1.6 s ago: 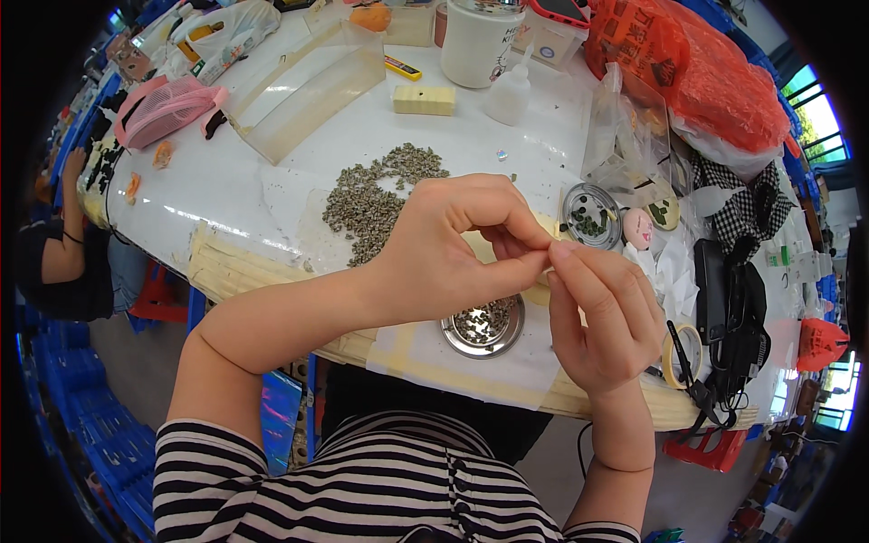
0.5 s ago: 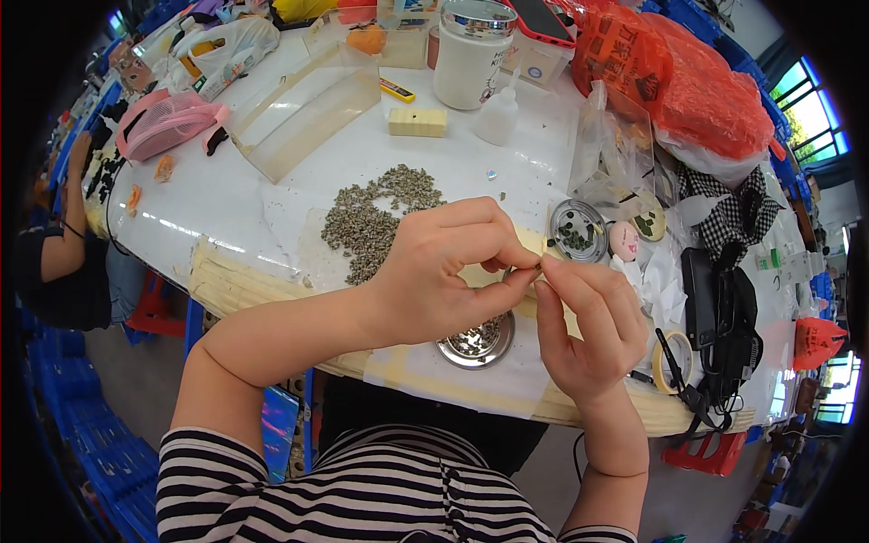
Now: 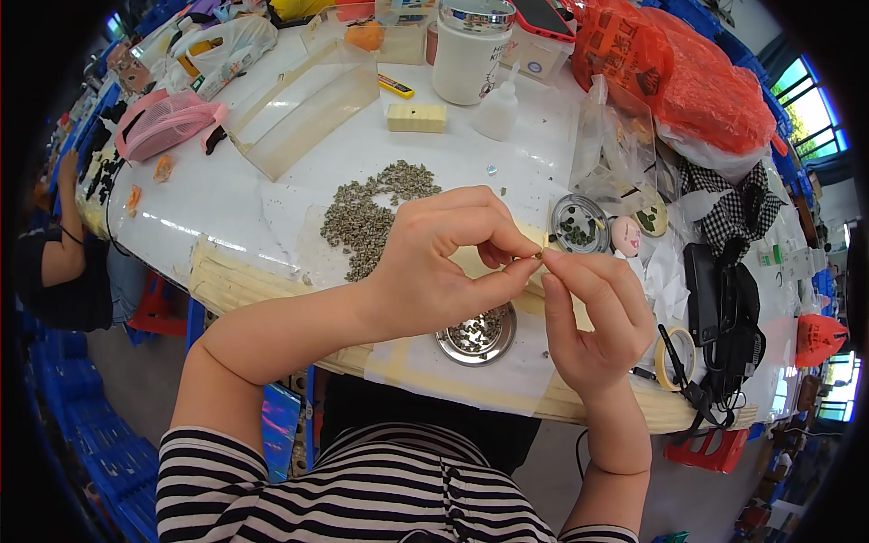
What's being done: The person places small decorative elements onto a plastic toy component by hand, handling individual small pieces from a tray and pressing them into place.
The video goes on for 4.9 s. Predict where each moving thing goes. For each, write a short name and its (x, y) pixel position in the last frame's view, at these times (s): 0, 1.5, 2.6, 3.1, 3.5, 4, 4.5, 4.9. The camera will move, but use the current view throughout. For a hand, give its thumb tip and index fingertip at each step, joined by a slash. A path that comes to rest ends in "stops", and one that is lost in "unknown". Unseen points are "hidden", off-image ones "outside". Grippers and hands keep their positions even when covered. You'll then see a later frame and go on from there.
tiny metal ornament piece: (539, 255) (548, 268) (542, 253) (544, 257) (543, 254) (550, 270) (537, 261) (547, 256)
left hand: (522, 266)/(528, 254) (523, 272)/(541, 263) (519, 263)/(531, 252) (520, 264)/(533, 253) (521, 264)/(534, 252) (524, 279)/(545, 264) (523, 266)/(538, 253) (524, 266)/(541, 253)

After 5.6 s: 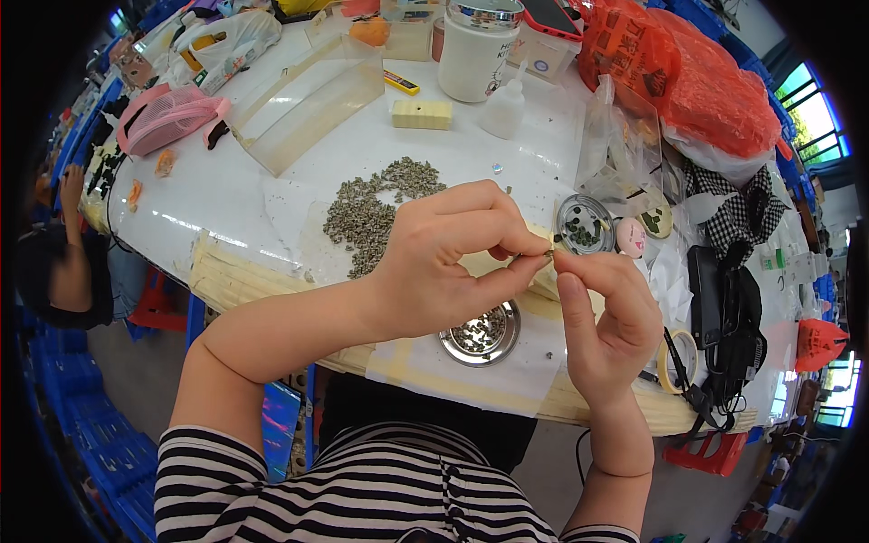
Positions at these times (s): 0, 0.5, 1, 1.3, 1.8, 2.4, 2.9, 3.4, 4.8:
tiny metal ornament piece: (550, 252) (555, 268) (543, 252) (555, 259) (557, 269) (557, 265) (550, 264) (538, 260) hidden
left hand: (526, 262)/(543, 249) (528, 272)/(549, 259) (524, 260)/(533, 248) (532, 267)/(550, 254) (533, 274)/(555, 261) (533, 270)/(553, 256) (529, 268)/(544, 257) (524, 265)/(536, 258) (477, 294)/(476, 289)

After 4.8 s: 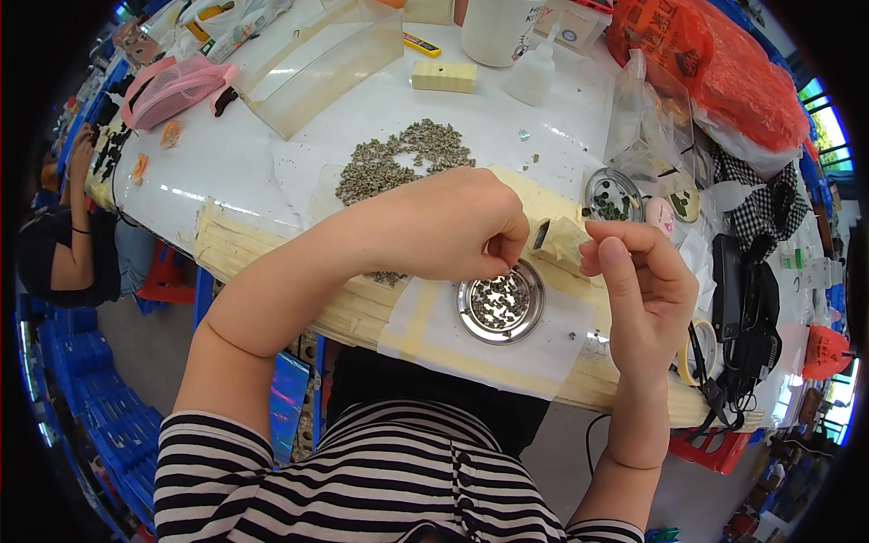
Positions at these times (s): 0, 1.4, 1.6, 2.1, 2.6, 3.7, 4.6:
thin applicator pick: hidden hidden hidden hidden hidden (619, 231) (629, 259)
left hand: (500, 266)/(499, 261) (473, 159)/(464, 151) (474, 156)/(467, 147) (556, 257)/(578, 231) (558, 263)/(584, 235) (554, 248)/(574, 235) (560, 258)/(572, 246)
right hand: (599, 246)/(591, 231) (594, 254)/(585, 240) (589, 255)/(581, 243) (578, 254)/(567, 240) (588, 253)/(575, 250) (643, 234)/(645, 222) (653, 262)/(656, 252)

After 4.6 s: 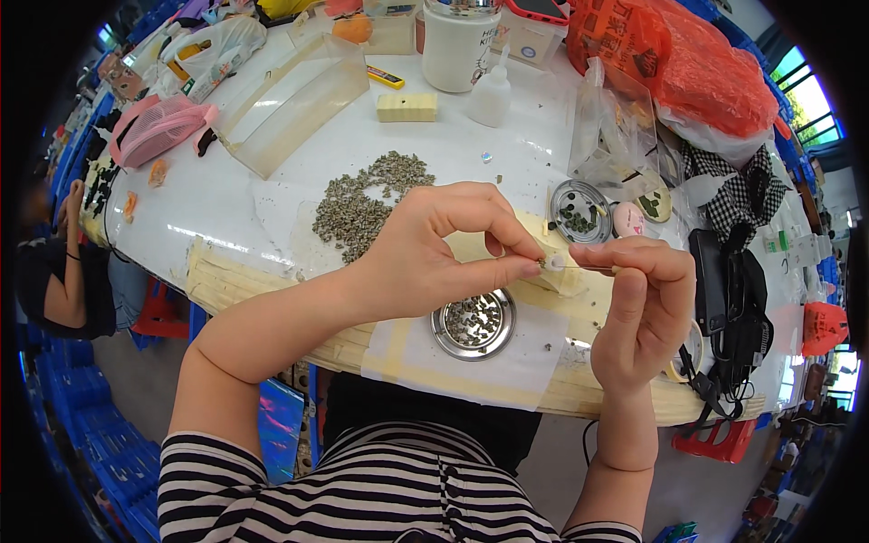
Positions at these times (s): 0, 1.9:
thin applicator pick: (587, 267) (571, 245)
right hand: (612, 267)/(614, 257) (590, 241)/(603, 245)

